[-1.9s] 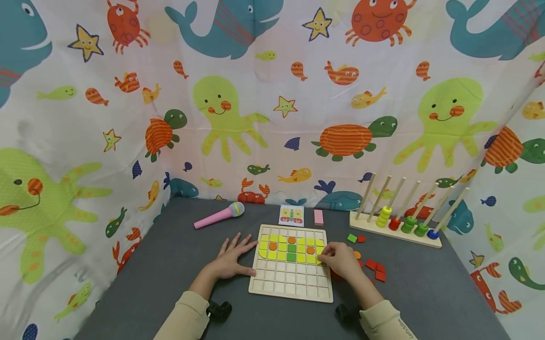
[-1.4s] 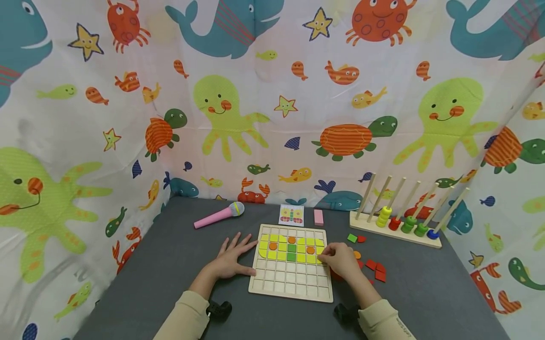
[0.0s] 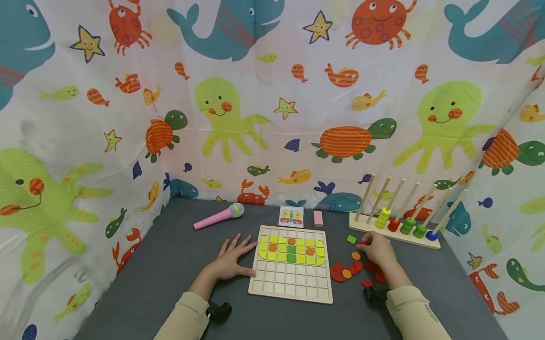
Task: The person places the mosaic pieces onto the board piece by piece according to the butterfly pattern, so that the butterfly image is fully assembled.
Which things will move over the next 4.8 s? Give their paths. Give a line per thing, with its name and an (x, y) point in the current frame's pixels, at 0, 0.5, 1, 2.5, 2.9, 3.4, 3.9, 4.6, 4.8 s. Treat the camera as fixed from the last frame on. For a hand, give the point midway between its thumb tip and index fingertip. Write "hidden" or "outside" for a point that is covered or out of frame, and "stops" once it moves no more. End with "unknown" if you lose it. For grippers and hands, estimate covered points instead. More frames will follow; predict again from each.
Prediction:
red quarter-circle tile: (362, 243) (337, 238) (306, 247) (261, 265) stops
red square tile: (337, 268) (337, 268) (337, 268) (337, 268) (337, 268) (337, 268) (338, 267) (311, 252) (296, 255)
right hand: (360, 244) (336, 238) (306, 246) (266, 257) (300, 254) (335, 259) (339, 266) (311, 252) (297, 253)

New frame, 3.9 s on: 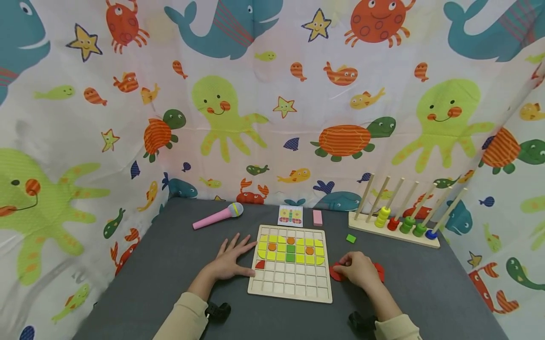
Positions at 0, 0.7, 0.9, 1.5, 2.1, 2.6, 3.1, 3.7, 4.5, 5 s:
red square tile: (337, 266) (310, 252) (295, 254) (268, 264) stops
red square tile: (353, 269) (353, 269) (353, 269) (353, 269) (353, 269) (353, 269) (353, 269) (353, 269) (350, 262) (317, 256)
right hand: (339, 265) (310, 251) (296, 253) (268, 262) (271, 262) (274, 259) (315, 255) (352, 268) (349, 261) (320, 254)

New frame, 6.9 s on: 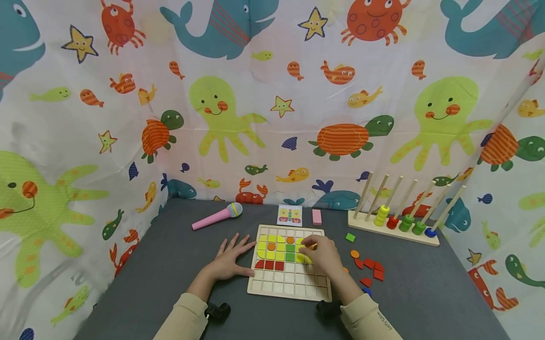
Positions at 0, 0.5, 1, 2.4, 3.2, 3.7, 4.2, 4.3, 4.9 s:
green square tile: (350, 237) (350, 236) (350, 236) (323, 240) (292, 264) stops
right hand: (302, 246) (330, 234) (348, 233) (327, 238) (294, 261) (290, 264) (294, 263) (298, 260) (336, 253)

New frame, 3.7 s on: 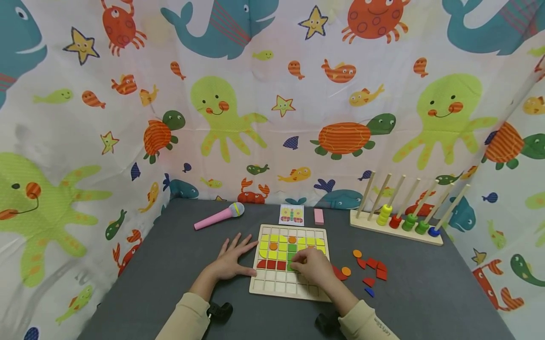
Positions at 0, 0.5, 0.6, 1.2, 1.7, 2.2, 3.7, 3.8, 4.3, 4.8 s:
red square tile: (372, 263) (372, 263) (372, 263) hidden hidden (372, 261) (303, 267) stops
right hand: (292, 264) (295, 262) (300, 260) (338, 253) (366, 258) (371, 261) (301, 262) (301, 263) (305, 260) (337, 254)

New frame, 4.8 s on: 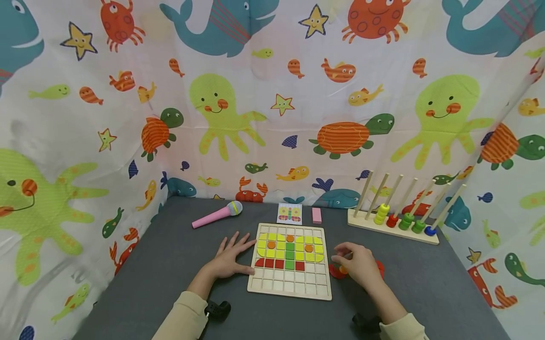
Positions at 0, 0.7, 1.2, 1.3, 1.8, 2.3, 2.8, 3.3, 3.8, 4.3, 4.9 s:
red square tile: (378, 272) (377, 272) (376, 273) (375, 273) (360, 260) (317, 263) (310, 266) stops
red quarter-circle tile: (380, 265) (380, 265) (380, 265) (380, 265) (380, 265) (380, 265) (380, 265) (380, 265) (379, 264) (379, 263) (362, 260)
right hand: (335, 253) (375, 268) (376, 272) (376, 272) (361, 257) (320, 259) (311, 262) (317, 260) (352, 256) (376, 261) (360, 261)

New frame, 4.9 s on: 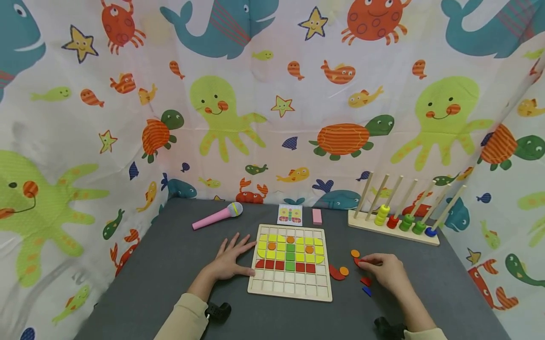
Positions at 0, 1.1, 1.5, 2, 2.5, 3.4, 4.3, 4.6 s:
red quarter-circle tile: (362, 261) (320, 269) stops
red quarter-circle tile: (358, 263) (358, 263) (358, 262) (358, 261) (359, 260) (322, 279) stops
right hand: (360, 262) (320, 266) (334, 259) (361, 259) (359, 262) (324, 273) (332, 262) (351, 249)

